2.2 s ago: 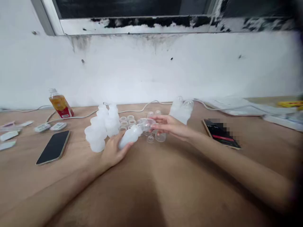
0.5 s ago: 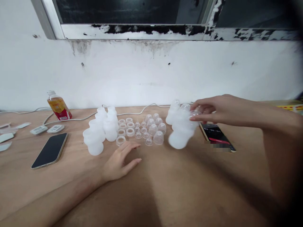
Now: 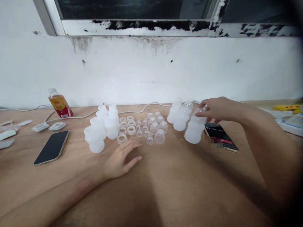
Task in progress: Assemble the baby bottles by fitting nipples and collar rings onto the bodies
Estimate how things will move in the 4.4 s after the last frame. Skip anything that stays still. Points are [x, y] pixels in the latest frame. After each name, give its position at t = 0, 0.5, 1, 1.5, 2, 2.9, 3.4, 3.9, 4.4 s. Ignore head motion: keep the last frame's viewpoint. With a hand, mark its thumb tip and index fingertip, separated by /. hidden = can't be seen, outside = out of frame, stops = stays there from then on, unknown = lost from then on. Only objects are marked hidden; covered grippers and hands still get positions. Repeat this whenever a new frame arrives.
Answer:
translucent collar ring: [122, 139] [122, 139] [122, 139] [122, 139] [122, 139] [122, 139] [122, 139] [122, 138] [131, 144]
left hand: [139, 158]/[143, 147] [139, 158]/[143, 150] [139, 168]/[141, 145] unknown
right hand: [195, 115]/[199, 114] [193, 115]/[198, 111] [138, 162]/[135, 144] [142, 164]/[137, 145] unknown

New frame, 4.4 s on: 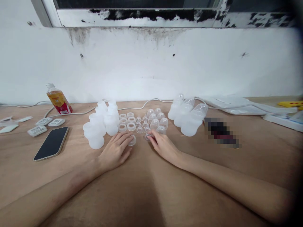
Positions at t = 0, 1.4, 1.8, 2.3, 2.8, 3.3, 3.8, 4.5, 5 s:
translucent collar ring: [131, 140] [131, 137] [132, 137] [135, 134] [137, 138] [138, 138] [137, 141] stops
clear silicone nipple: [148, 137] [145, 134] [144, 134] [137, 133] [137, 136] [138, 136] [137, 138] stops
left hand: [130, 149]/[136, 138] [133, 143]/[131, 134] [133, 144]/[131, 134] [136, 141]/[134, 132] [137, 143]/[135, 137] [135, 138]/[136, 138] [135, 138]/[135, 140] [133, 141]/[134, 138] [134, 143]/[134, 139]
right hand: [149, 137]/[147, 136] [148, 135]/[146, 129] [148, 136]/[147, 130] [143, 140]/[134, 139] [140, 141]/[138, 129] [140, 136]/[137, 134] [140, 138]/[139, 139] [140, 141]/[136, 138] [138, 142]/[135, 137]

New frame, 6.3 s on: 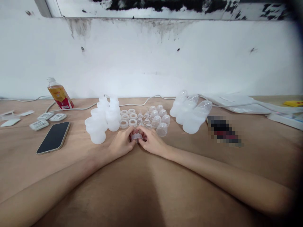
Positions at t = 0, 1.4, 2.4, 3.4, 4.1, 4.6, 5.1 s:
translucent collar ring: [137, 136] [140, 130] [143, 125] [143, 123] [142, 131] [142, 132] [142, 133]
clear silicone nipple: [137, 134] [140, 129] [144, 124] [146, 122] [145, 127] [145, 131] [145, 132]
frosted baby bottle body: [96, 132] [97, 131] [125, 128] [130, 129] [130, 135] stops
left hand: [134, 140]/[135, 137] [101, 124]/[85, 114] [132, 134]/[125, 122] [133, 136]/[130, 124] [133, 142]/[132, 126] stops
right hand: [141, 139]/[135, 134] [140, 128]/[136, 125] [146, 122]/[144, 118] [147, 125]/[146, 119] [144, 136]/[138, 130] [143, 129]/[141, 129] [142, 131]/[142, 132]

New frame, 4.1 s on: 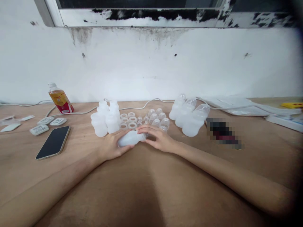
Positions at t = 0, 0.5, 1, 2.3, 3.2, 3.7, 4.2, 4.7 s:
translucent collar ring: [142, 134] [142, 136] [142, 137] [143, 138] [143, 137] [143, 139] [142, 139] [136, 128]
clear silicone nipple: [145, 131] [144, 135] [144, 136] hidden hidden hidden hidden [140, 126]
left hand: [132, 146]/[132, 129] [133, 146]/[133, 130] [133, 148]/[133, 131] [135, 149]/[135, 132] [135, 147]/[136, 132] [136, 147]/[137, 133] [134, 146]/[136, 133] [131, 139]/[128, 127]
right hand: [144, 140]/[137, 134] [143, 133]/[141, 132] [142, 135]/[142, 135] [140, 134]/[146, 140] [140, 130]/[146, 142] [141, 130]/[145, 145] [142, 130]/[147, 145] [153, 135]/[158, 131]

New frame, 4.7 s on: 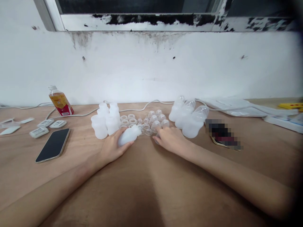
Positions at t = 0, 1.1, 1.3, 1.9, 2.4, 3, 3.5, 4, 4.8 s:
translucent collar ring: [136, 130] [135, 128] [135, 128] [138, 132] [140, 136] [145, 140] [192, 130] [213, 124] [211, 125]
clear silicone nipple: [141, 127] [139, 125] [139, 126] [142, 130] [145, 135] [150, 138] hidden hidden [216, 119]
frosted baby bottle body: [128, 136] [127, 135] [127, 135] [129, 138] [130, 142] [133, 148] [187, 142] [206, 135] [204, 134]
clear dome cap: [160, 132] [148, 128] [148, 128] [150, 128] [147, 135] [150, 138] [194, 124] [216, 119] [216, 119]
left hand: [132, 141]/[128, 129] [131, 139]/[128, 128] [132, 139]/[128, 129] [133, 143]/[130, 131] [134, 149]/[133, 133] [138, 149]/[139, 146] [141, 152]/[141, 143] [140, 152]/[141, 145] [141, 158]/[142, 140]
right hand: [154, 137]/[158, 133] [154, 126]/[149, 123] [154, 126]/[149, 123] [151, 127]/[149, 123] [144, 141]/[142, 130] [145, 146]/[141, 135] [190, 136]/[186, 128] [206, 125]/[211, 123] [153, 130]/[149, 119]

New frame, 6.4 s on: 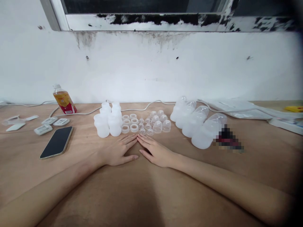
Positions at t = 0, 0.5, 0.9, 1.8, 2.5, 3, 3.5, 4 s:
translucent collar ring: [134, 128] [134, 128] [134, 128] [135, 129] [135, 136] stops
clear silicone nipple: [143, 131] [143, 131] [143, 131] [143, 130] [145, 146] [144, 135] [145, 134] [146, 132]
right hand: [141, 151]/[137, 138] [141, 150]/[137, 138] [141, 150]/[137, 138] [142, 131]/[140, 126] [143, 148]/[143, 144] [145, 139]/[141, 132] [146, 137]/[143, 129] [146, 135]/[147, 128]

